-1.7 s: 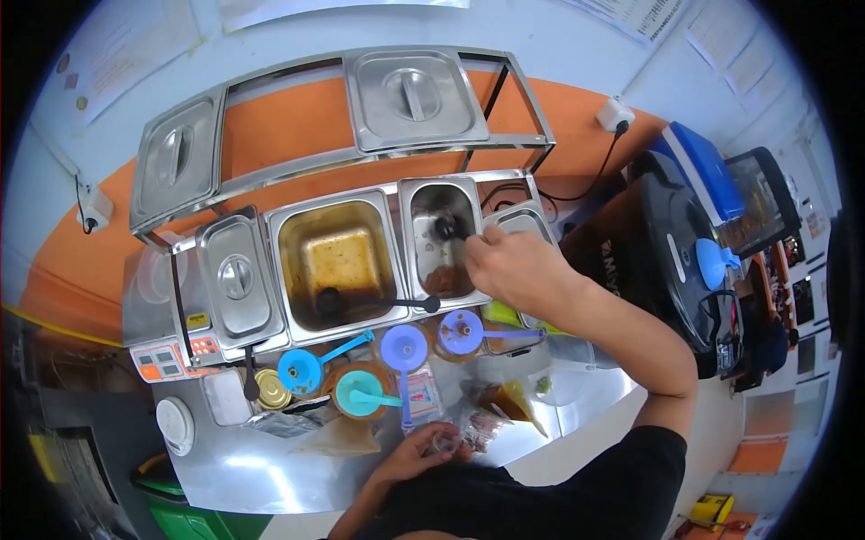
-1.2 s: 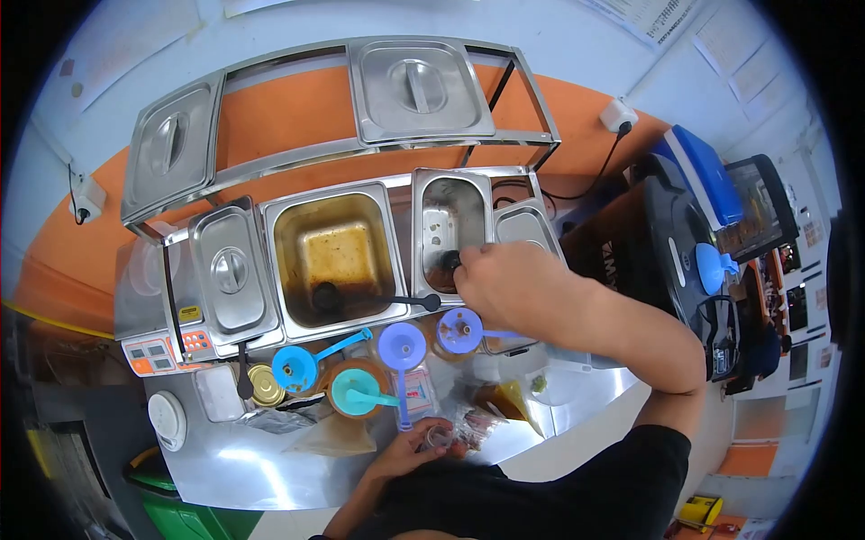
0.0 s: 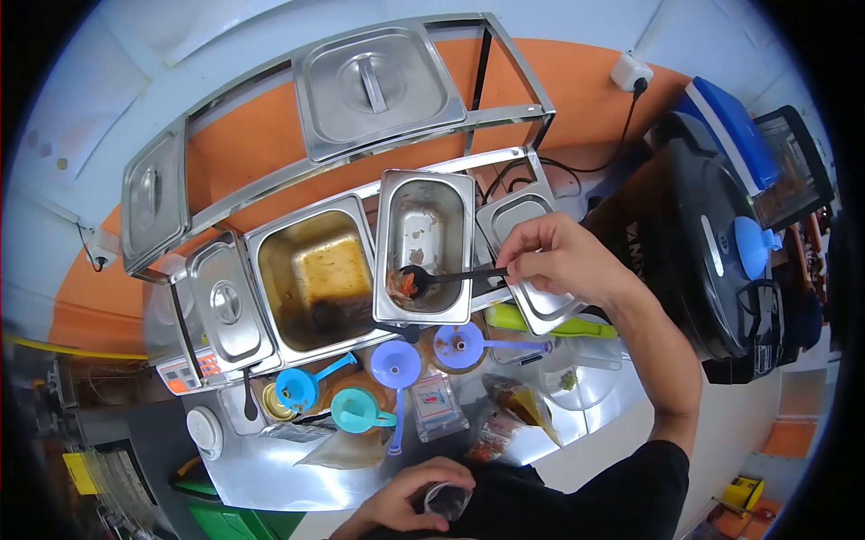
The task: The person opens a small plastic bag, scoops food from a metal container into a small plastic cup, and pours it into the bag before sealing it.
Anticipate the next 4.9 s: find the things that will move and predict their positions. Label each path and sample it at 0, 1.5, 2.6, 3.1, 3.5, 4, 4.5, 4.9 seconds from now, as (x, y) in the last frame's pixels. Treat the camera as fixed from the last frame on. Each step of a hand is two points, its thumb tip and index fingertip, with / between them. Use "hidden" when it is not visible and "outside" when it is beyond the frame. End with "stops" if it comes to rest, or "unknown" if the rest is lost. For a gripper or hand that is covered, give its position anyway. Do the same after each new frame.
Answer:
small clear zip bag: (446, 501) (362, 355) (282, 389) (270, 401) (269, 401) (278, 410) stops
long black plastic spoon: (459, 277) (453, 478) (453, 308) (437, 297) (439, 292) (424, 256) (429, 267) (428, 292)
narrow steel food pan: (424, 246) (408, 273) (430, 236) (419, 240) stops
left hand: (448, 524)/(467, 478) (408, 369)/(352, 322) (300, 397)/(263, 360) (288, 408)/(256, 375) (287, 410)/(258, 379) (298, 420)/(267, 388) stops
right hand: (514, 274)/(503, 267) (535, 518)/(523, 516) (503, 340)/(482, 326) (482, 306)/(458, 296) (495, 296)/(463, 294) (472, 285)/(451, 272) (471, 286)/(451, 270) (452, 312)/(441, 299)

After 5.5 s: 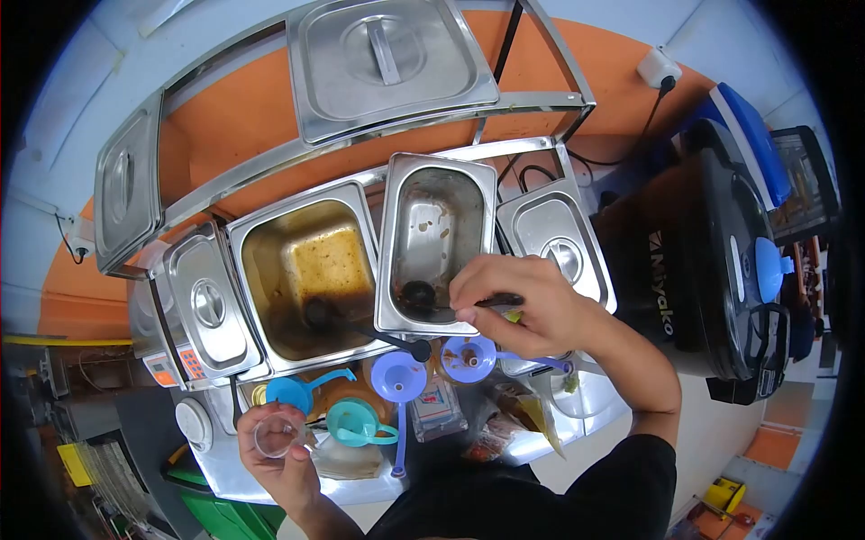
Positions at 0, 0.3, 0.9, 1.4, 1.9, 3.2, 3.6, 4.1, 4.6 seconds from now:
small clear zip bag: (277, 436) (282, 437) (305, 389) (393, 300) (379, 324) (267, 368) (260, 396) (258, 399) (280, 376)
long black plastic spoon: (453, 300) (482, 252) (501, 233) (571, 231) (535, 459) (444, 268) (452, 281) (464, 247) (452, 227)
left hand: (302, 449)/(263, 402) (309, 455)/(266, 405) (343, 406)/(288, 348) (428, 328)/(395, 265) (432, 344)/(387, 277) (224, 375)/(271, 310) (227, 408)/(257, 345) (228, 408)/(256, 355) (301, 381)/(294, 339)
right hand: (471, 313)/(470, 308) (509, 233)/(508, 230) (557, 212)/(557, 210) (649, 207)/(645, 209) (594, 453)/(597, 483) (495, 303)/(473, 297) (499, 330)/(474, 321) (531, 276)/(499, 266) (497, 269)/(481, 257)

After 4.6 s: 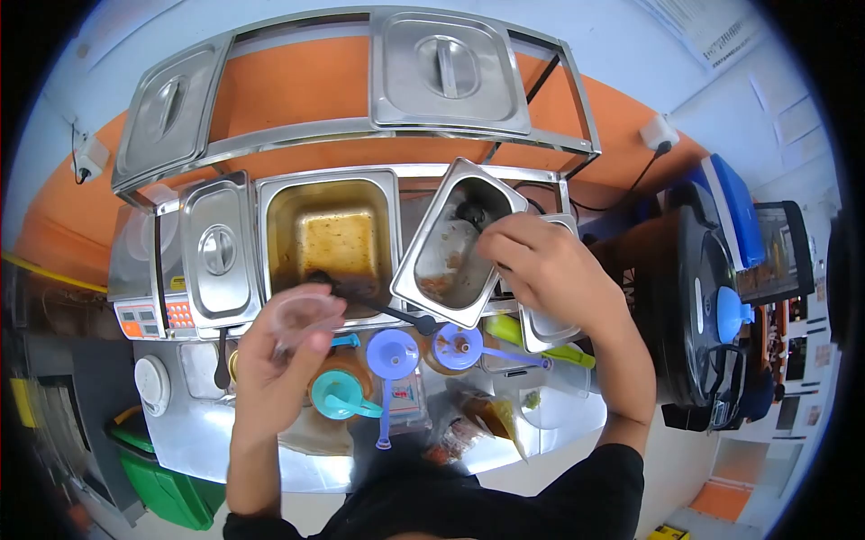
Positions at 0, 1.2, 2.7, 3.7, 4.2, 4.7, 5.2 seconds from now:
small clear zip bag: (303, 321) (386, 274) (396, 324) (397, 302) (364, 271) (369, 274) (374, 274)
long black plastic spoon: (478, 223) (511, 252) (582, 396) (642, 318) (481, 305) (489, 271) (466, 275)
narrow steel food pan: (458, 243) (483, 237) (477, 256) (477, 256) (478, 249) (476, 244) (469, 240)
left hand: (327, 327)/(323, 289) (407, 285)/(406, 261) (434, 348)/(446, 301) (413, 311)/(425, 253) (369, 264)/(380, 238) (385, 268)/(383, 250) (391, 274)/(391, 256)
right hand: (507, 264)/(498, 250) (532, 239)/(531, 233) (636, 415)/(655, 406) (682, 339)/(707, 335) (511, 346)/(500, 341) (528, 310)/(518, 303) (503, 300)/(494, 292)

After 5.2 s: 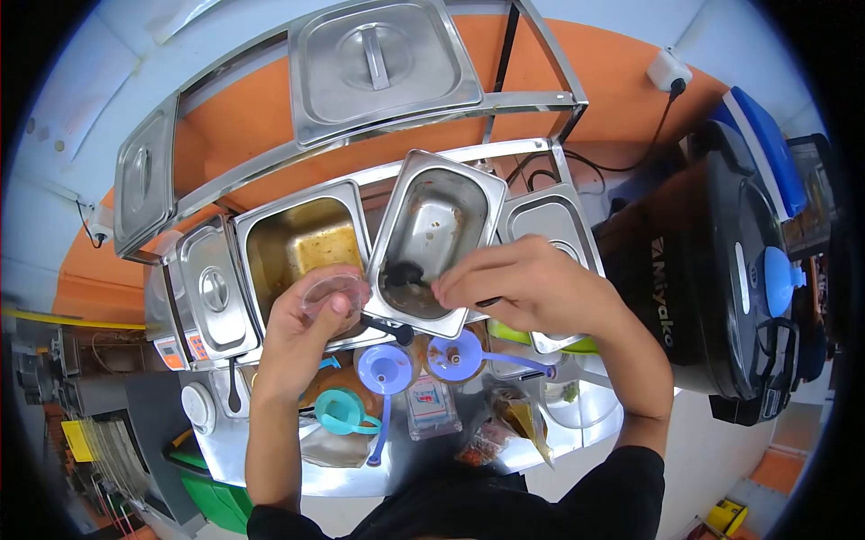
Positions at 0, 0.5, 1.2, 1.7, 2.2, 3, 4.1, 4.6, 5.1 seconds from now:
small clear zip bag: (335, 297) (299, 329) (296, 501) (376, 501) (416, 514) outside (319, 527) (319, 485) (323, 489)
long black plastic spoon: (430, 285) (478, 217) (494, 192) (596, 257) hidden hidden (431, 525) (418, 483) (376, 509)
narrow steel food pan: (435, 242) (423, 248) (437, 238) (470, 254) outside outside (384, 508) (383, 476) (379, 488)
left hand: (348, 296)/(356, 274) (308, 330)/(320, 292) (284, 515)/(314, 465) (407, 518)/(404, 482) (447, 531)/(446, 487) outside/(432, 530) (334, 532)/(326, 513) (339, 492)/(331, 474) (342, 495)/(333, 477)
right hand: (480, 307)/(464, 301) (476, 212)/(481, 199) (475, 189)/(478, 175) (593, 238)/(608, 205) unknown

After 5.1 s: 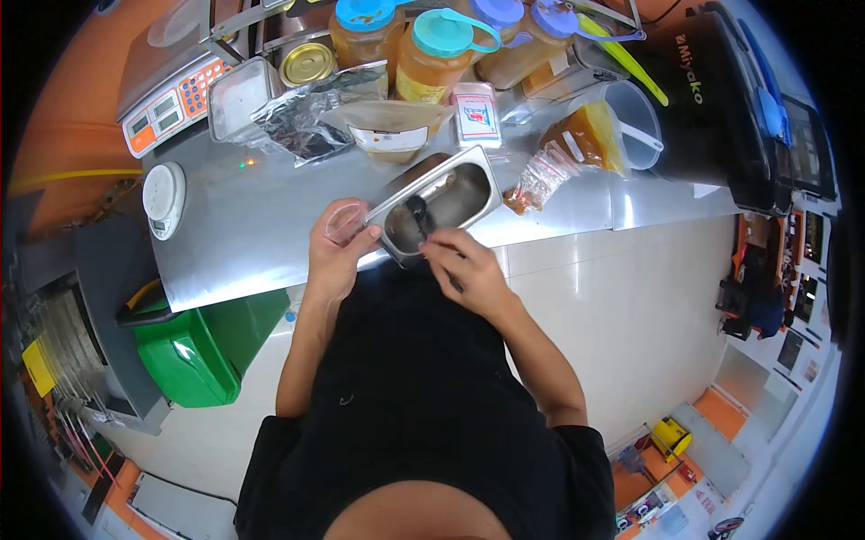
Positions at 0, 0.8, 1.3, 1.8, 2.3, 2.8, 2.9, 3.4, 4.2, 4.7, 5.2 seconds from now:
small clear zip bag: (347, 223) (343, 219) (345, 221) (353, 223) (358, 227) (326, 213) (326, 210) (357, 232) (353, 205) (295, 220) (443, 288)
long black plastic spoon: (431, 238) (467, 214) (433, 227) (470, 227) (494, 216) (495, 217) (494, 214) (433, 272) (518, 215) (456, 204) (460, 180)
narrow steel food pan: (432, 208) (433, 197) (438, 195) (446, 195) (444, 197) (428, 189) stops
left hand: (378, 226)/(363, 203) (375, 221)/(361, 198) (377, 223)/(366, 199) (390, 222)/(373, 203) (398, 229)/(379, 204) (358, 211)/(342, 193) (351, 203)/(336, 188) (383, 235)/(381, 205) (390, 219)/(389, 185) (242, 198)/(317, 138) (445, 283)/(487, 263)
right hand: (434, 253)/(426, 244) (489, 206)/(484, 198) (439, 221)/(436, 213) (497, 217)/(491, 209) (534, 211)/(530, 204) (537, 215)/(533, 208) (537, 211)/(533, 204) (462, 304)/(452, 300) (571, 249)/(568, 246) (482, 208)/(505, 188) (467, 311)/(463, 296)

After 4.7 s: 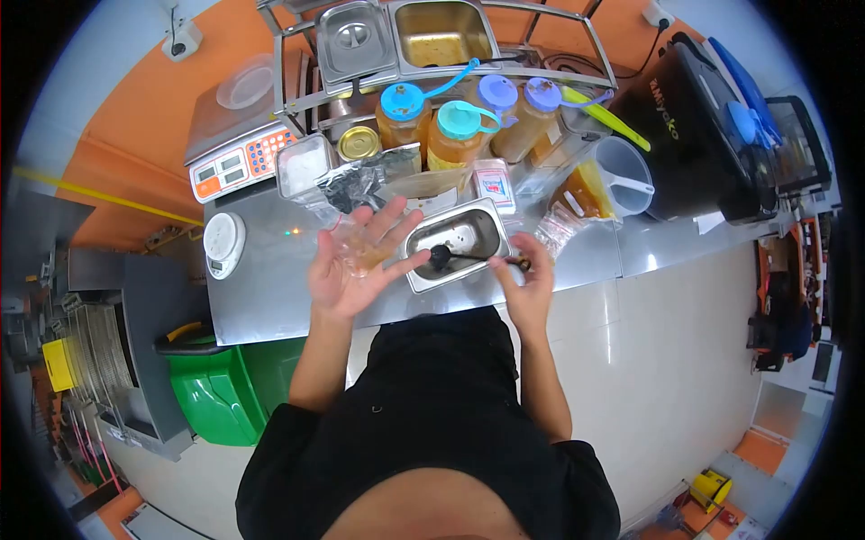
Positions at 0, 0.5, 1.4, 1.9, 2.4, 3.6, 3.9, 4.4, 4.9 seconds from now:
small clear zip bag: (359, 248) (466, 317) (583, 297) (546, 308) (528, 298) (585, 292) (612, 264) (625, 258) (628, 262)
long black plastic spoon: (478, 259) (480, 238) stops
left hand: (324, 229)/(377, 194) (467, 308)/(502, 298) (586, 298)/(584, 275) (547, 313)/(547, 296) (519, 291)/(518, 289) (583, 277)/(579, 266) (608, 243)/(606, 238) (645, 236)/(641, 230) (641, 247)/(635, 244)
right hand: (496, 254)/(513, 238) (487, 338)/(484, 325) (606, 303)/(604, 296) (563, 306)/(559, 302) (538, 302)/(535, 296) (596, 274)/(600, 275) (630, 249)/(625, 248) (630, 254)/(630, 249) (637, 254)/(637, 245)

